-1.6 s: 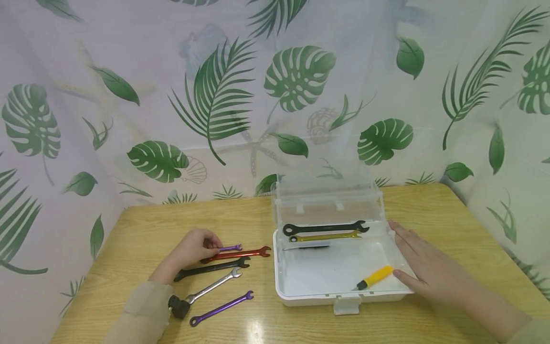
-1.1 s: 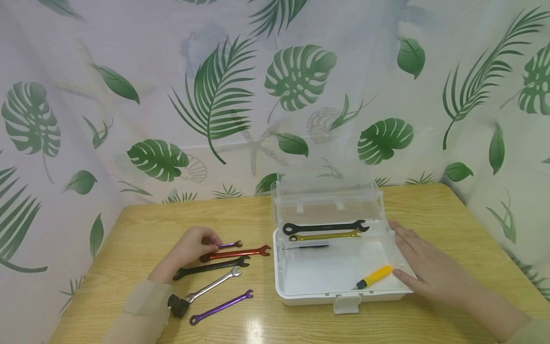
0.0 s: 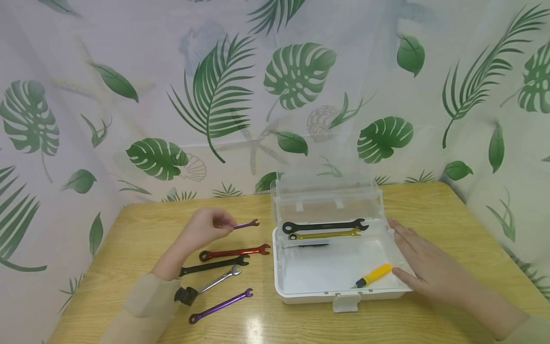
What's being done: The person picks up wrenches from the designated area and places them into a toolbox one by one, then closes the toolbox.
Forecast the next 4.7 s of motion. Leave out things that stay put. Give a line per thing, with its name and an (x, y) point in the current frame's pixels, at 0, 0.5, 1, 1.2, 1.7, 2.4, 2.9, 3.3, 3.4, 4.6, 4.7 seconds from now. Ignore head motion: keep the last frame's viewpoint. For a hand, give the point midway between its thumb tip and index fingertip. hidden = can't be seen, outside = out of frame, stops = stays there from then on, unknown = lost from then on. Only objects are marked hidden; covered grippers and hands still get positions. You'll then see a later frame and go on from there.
small purple wrench: (240, 226) (260, 218) (284, 219) (294, 217) (313, 215) (326, 226) (328, 229) (321, 230) stops
left hand: (245, 224) (263, 217) (286, 215) (295, 214) (312, 213) (325, 222) (326, 222) (320, 218) (319, 218) (272, 213) (267, 214)

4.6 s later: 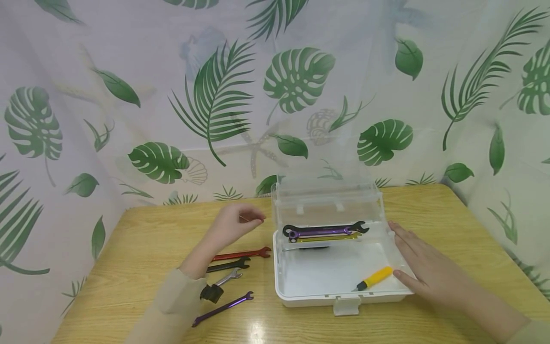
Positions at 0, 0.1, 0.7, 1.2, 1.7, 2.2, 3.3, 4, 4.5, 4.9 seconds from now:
red wrench: (235, 255) (235, 255) (235, 255) (235, 255) (240, 254) (241, 254) (240, 252) (240, 246) (238, 235) (240, 229)
left hand: (272, 216) (268, 217) (251, 225) (247, 236) (249, 243) (250, 248) (250, 247) (250, 241) (247, 232) (250, 226)

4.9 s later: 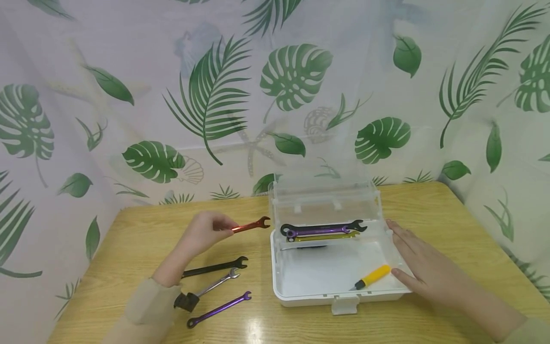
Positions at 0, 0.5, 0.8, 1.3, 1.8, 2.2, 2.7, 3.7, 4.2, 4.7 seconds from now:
red wrench: (237, 229) (256, 225) (271, 224) (294, 223) (316, 221) (322, 218) (324, 223) stops
left hand: (247, 226) (264, 222) (277, 221) (299, 219) (318, 216) (324, 213) (326, 215) (321, 212) (304, 213) (283, 217)

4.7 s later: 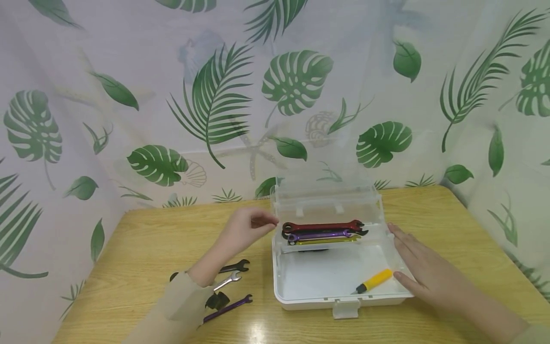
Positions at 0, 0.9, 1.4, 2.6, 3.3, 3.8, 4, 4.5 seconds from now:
black wrench: (225, 269) (225, 269) (225, 269) (211, 272) stops
left hand: (284, 220) (238, 232) (225, 245) (225, 263) stops

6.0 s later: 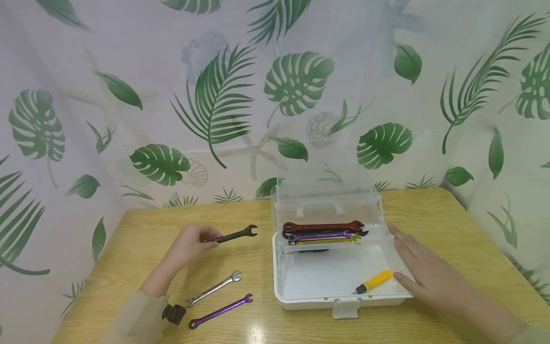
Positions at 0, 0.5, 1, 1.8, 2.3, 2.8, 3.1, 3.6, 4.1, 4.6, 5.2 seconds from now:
black wrench: (218, 240) (231, 229) (253, 224) (293, 223) (316, 222) (326, 224) stops
left hand: (232, 236) (243, 225) (263, 222) (297, 219) (317, 218) (327, 219) (329, 220) (327, 216) (323, 216) (310, 216) (285, 218)

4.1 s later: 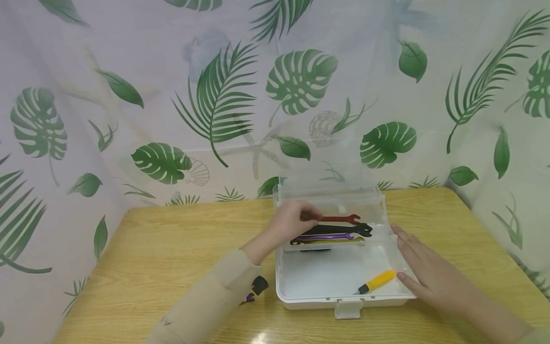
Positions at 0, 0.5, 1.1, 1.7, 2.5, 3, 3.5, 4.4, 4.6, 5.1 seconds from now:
left hand: (325, 216) (312, 216) (286, 218) (255, 229) (230, 253) (226, 262) (228, 273) (230, 281) stops

